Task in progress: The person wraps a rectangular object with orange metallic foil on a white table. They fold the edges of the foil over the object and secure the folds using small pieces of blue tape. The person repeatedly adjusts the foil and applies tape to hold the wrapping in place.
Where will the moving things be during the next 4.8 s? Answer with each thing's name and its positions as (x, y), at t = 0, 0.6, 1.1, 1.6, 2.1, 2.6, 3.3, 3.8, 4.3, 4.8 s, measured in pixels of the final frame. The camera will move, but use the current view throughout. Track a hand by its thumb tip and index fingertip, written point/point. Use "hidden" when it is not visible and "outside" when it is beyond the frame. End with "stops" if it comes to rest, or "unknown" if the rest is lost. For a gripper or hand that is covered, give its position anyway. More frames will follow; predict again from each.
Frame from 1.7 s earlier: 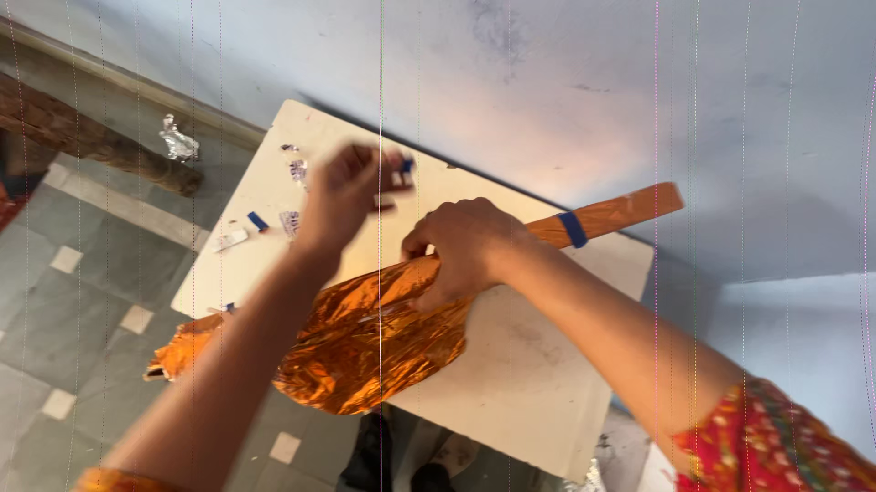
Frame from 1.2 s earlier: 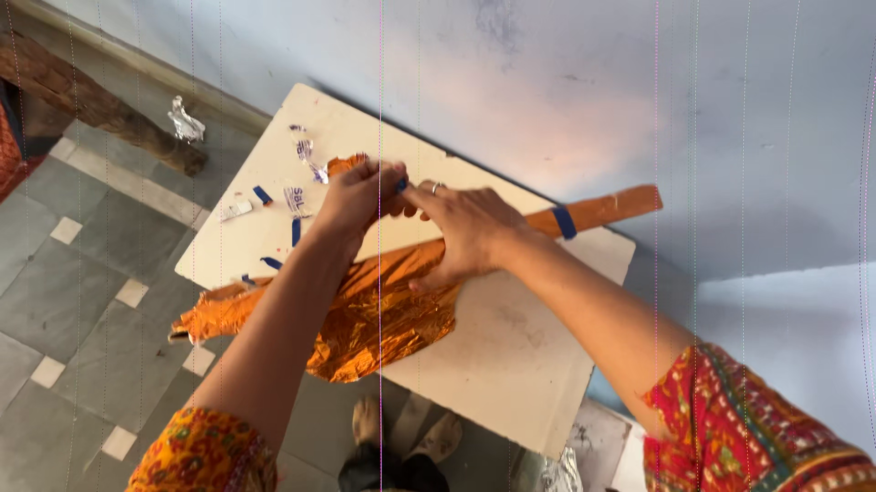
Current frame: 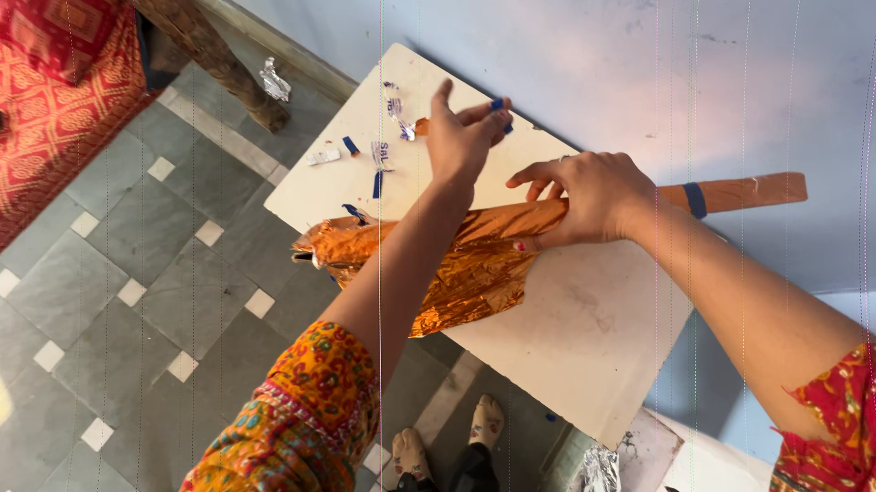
flat rectangular object wrapped in orange foil: (520, 243) (540, 249) (547, 268) (550, 239) (560, 243) (563, 240) (578, 242) (575, 239) (585, 237) (580, 243)
small piece of blue tape: (502, 115) (517, 125) (505, 117) (499, 96) (549, 147) (559, 188) (562, 207) (547, 161) (560, 173) (565, 172)
left hand: (499, 112)/(446, 83) (519, 117)/(447, 58) (504, 116)/(452, 48) (500, 104)/(458, 60) (557, 151)/(460, 101) (566, 205)/(476, 144) (562, 214)/(463, 162) (558, 168)/(482, 122) (564, 181)/(505, 126) (571, 181)/(523, 131)
right hand: (525, 257)/(518, 188) (532, 259)/(534, 197) (572, 225)/(571, 202) (572, 198)/(573, 189) (578, 189)/(578, 180) (575, 184)/(577, 180) (577, 190)/(579, 186) (587, 184)/(589, 179) stops

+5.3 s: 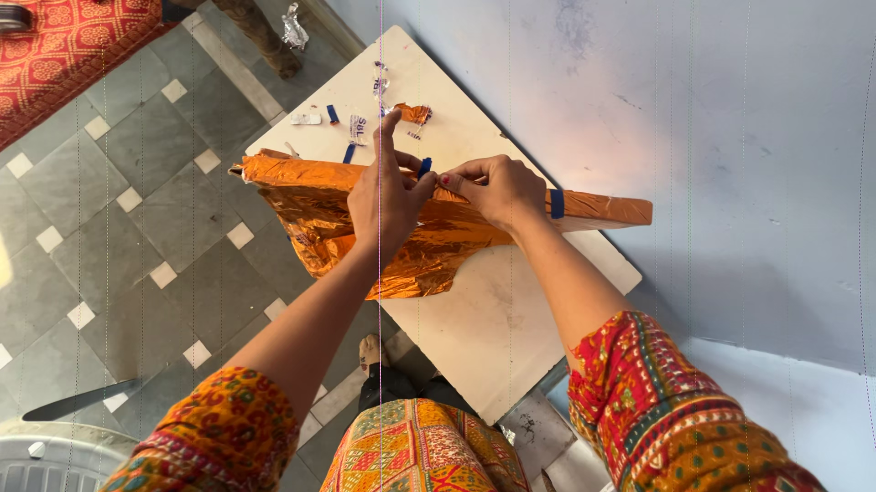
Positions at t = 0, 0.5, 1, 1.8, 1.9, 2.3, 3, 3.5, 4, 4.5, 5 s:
small piece of blue tape: (424, 168) (415, 166) (425, 160) (440, 180) (442, 179) hidden hidden hidden hidden hidden (429, 178)
left hand: (433, 181)/(393, 110) (431, 182)/(361, 113) (437, 175)/(366, 123) (440, 175)/(379, 131) (441, 175)/(379, 131) (436, 164)/(374, 128) (438, 190)/(394, 140) (433, 158)/(436, 151) (437, 181)/(430, 172) (438, 186)/(430, 173) (440, 198)/(427, 167)
right hand: (438, 182)/(452, 184) (441, 182)/(453, 184) (439, 178)/(450, 157) (448, 180)/(443, 170) (448, 177)/(442, 169) (449, 176)/(443, 170) stops

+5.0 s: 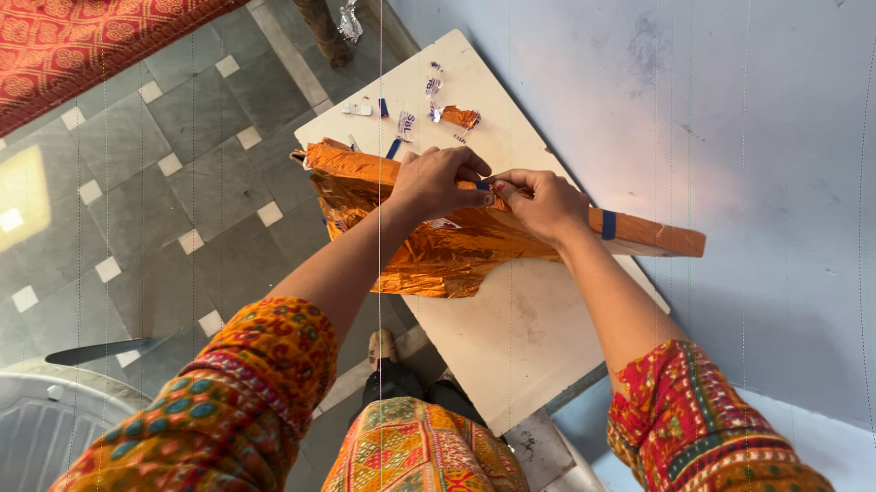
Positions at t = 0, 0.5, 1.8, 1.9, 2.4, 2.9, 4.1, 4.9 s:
flat rectangular object wrapped in orange foil: (482, 225) (483, 226) (472, 221) (472, 218) (484, 219) (500, 228) (486, 245) (513, 239)
small piece of blue tape: (483, 184) (486, 188) (481, 179) (482, 176) (503, 177) (509, 189) (502, 207) (555, 206)
left hand: (492, 205)/(482, 173) (487, 217)/(478, 179) (469, 204)/(466, 173) (473, 201)/(474, 170) (356, 164)/(358, 128) (474, 240)/(507, 163) (436, 199)/(444, 200) (446, 203)/(451, 174)
right hand: (497, 187)/(499, 184) (497, 185)/(500, 185) (485, 241)/(500, 167) (495, 261)/(500, 176) (528, 282)/(517, 179) (528, 287)/(517, 186) (507, 301)/(516, 206) (586, 235)/(579, 201)

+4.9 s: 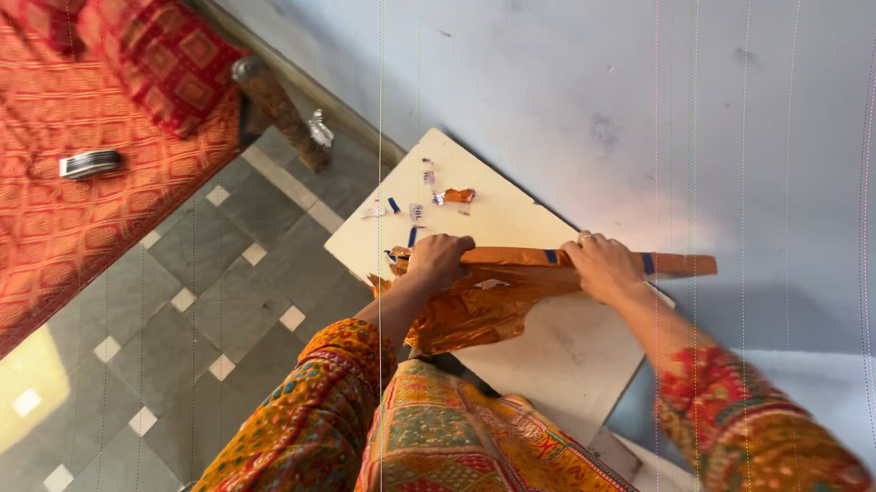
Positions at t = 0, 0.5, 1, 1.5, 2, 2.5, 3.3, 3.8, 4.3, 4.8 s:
flat rectangular object wrapped in orange foil: (527, 287) (541, 301) (547, 305) (548, 303) (548, 303) (549, 309) (548, 307) (549, 306) (552, 306) (550, 316)
small piece of blue tape: (552, 256) (568, 265) (585, 276) hidden hidden hidden hidden hidden hidden hidden
left hand: (470, 272)/(468, 249) (486, 268)/(493, 251) (465, 245)/(466, 215) (467, 247)/(463, 241) (444, 233)/(440, 231) (489, 248)/(483, 232) (484, 247)/(476, 243) (484, 254)/(471, 247) (482, 252)/(470, 245) (493, 295)/(514, 247)
right hand: (580, 271)/(567, 247) (552, 297)/(538, 239) (547, 280)/(521, 233) (521, 277)/(515, 241) (515, 267)/(518, 251) (519, 267)/(525, 256) (525, 264)/(529, 258) (519, 258)/(523, 247) (521, 258)/(523, 258) (521, 262)/(523, 254)

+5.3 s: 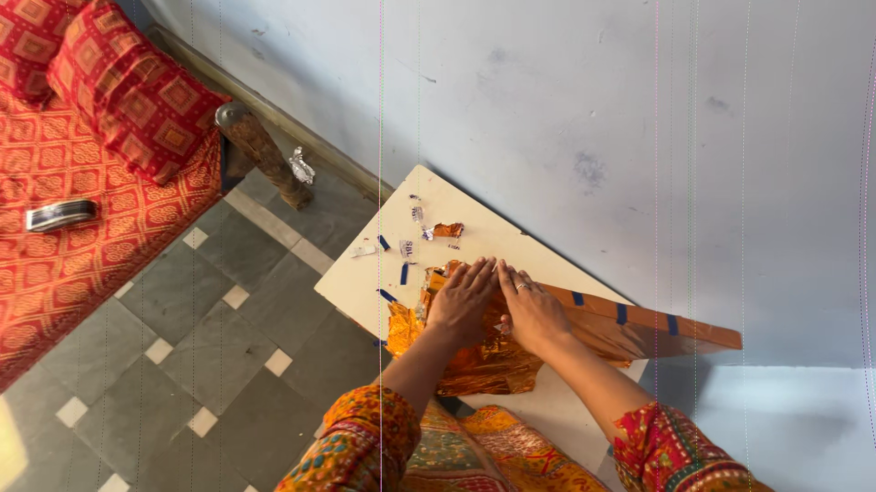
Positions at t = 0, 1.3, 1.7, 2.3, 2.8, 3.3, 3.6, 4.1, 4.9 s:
flat rectangular object wrapped in orange foil: (545, 339) (540, 344) (557, 343) (511, 359) (483, 360) (485, 364) (483, 363) (480, 354) (478, 345)
small piece of blue tape: (578, 298) (572, 311) (590, 314) (512, 303) (491, 305) (473, 307) (473, 309) (473, 307) hidden
small piece of blue tape: (404, 273) (404, 273) (404, 273) (404, 273) (404, 273) (404, 273) (404, 273) (385, 272) (356, 270)
left hand: (484, 327)/(495, 269) (476, 294)/(475, 281) (491, 311)/(486, 285) (426, 322)/(430, 321) (388, 291)/(383, 279) (391, 290)/(393, 279) (391, 286)/(389, 280) (392, 282)/(389, 280) (392, 292)/(386, 286)
right hand: (507, 316)/(504, 261) (505, 329)/(510, 273) (493, 309)/(495, 272) (438, 328)/(434, 310) (407, 335)/(408, 325) (409, 340)/(411, 332) (411, 341)/(410, 332) (408, 338)/(409, 328) (411, 327)/(411, 316)

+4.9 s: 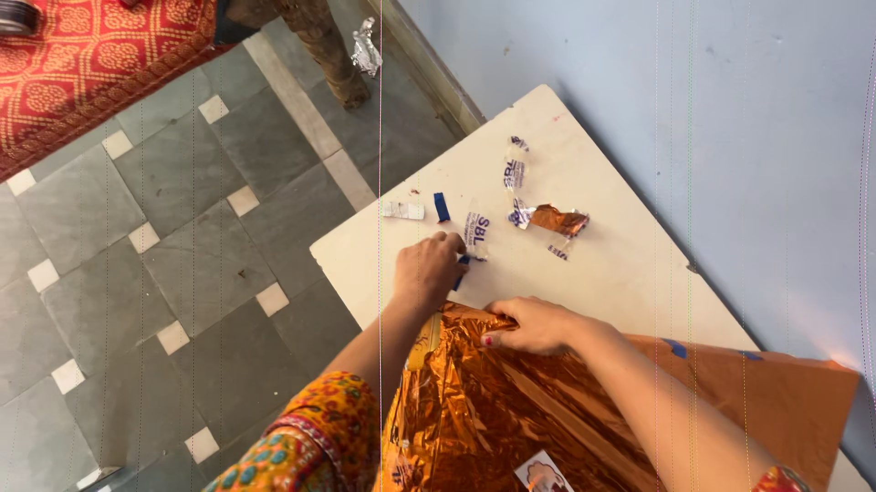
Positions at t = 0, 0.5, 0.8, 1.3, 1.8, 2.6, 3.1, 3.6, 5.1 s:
flat rectangular object wrapped in orange foil: (595, 417) (594, 419) (595, 420) (600, 418) (613, 450) outside outside outside outside
small piece of blue tape: (460, 272) (464, 264) (464, 264) (463, 264) outside hidden hidden hidden hidden
left hand: (465, 268)/(458, 253) (462, 257)/(459, 254) (463, 259)/(458, 260) (458, 260)/(450, 260) (543, 318)/(526, 307) (476, 364)/(466, 355) (506, 330)/(487, 315) outside (710, 444)/(698, 385)
right hand: (484, 342)/(484, 315) (486, 344)/(488, 321) (487, 344)/(489, 320) (491, 350)/(493, 327) (546, 392)/(542, 353) outside/(684, 343) outside/(699, 424) (726, 457)/(747, 357) (719, 437)/(698, 413)

